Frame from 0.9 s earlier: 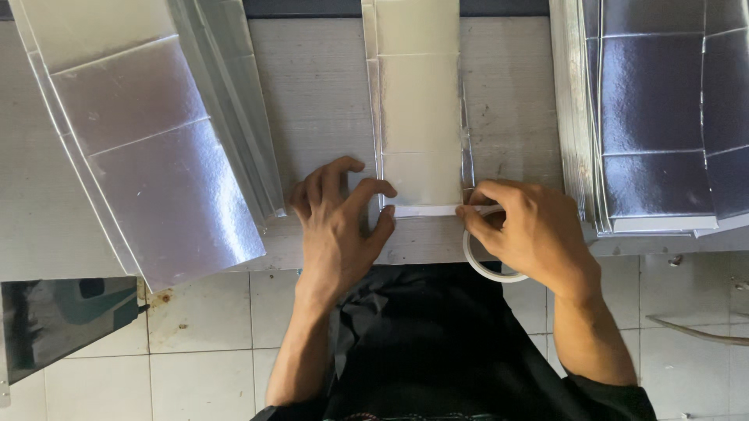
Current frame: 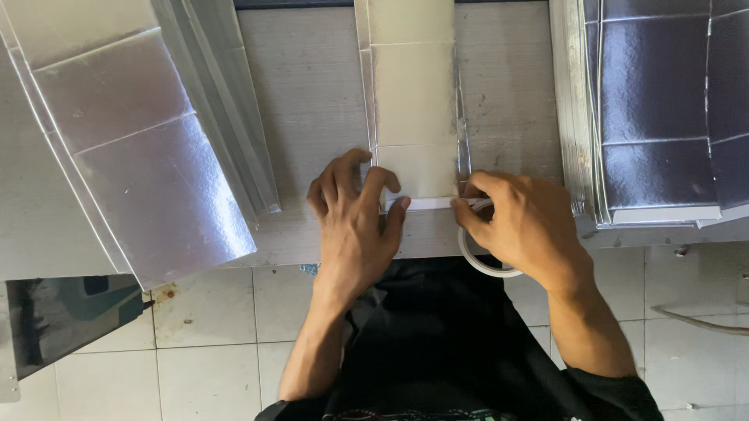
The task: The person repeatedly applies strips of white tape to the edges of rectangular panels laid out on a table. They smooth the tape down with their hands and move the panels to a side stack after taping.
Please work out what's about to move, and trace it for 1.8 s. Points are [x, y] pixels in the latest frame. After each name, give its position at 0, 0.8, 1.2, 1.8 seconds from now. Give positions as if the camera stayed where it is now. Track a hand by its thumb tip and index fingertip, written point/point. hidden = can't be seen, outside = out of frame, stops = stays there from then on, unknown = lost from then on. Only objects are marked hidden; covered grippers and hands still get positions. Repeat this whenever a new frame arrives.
white tape roll: [490, 241] [490, 240] [496, 249] [506, 265]
left hand: [407, 203]/[394, 193] [446, 189]/[459, 134] [462, 190]/[459, 137] [435, 234]/[440, 185]
right hand: [455, 202]/[471, 208] [473, 199]/[471, 204] [463, 226]/[466, 223] [508, 234]/[489, 178]

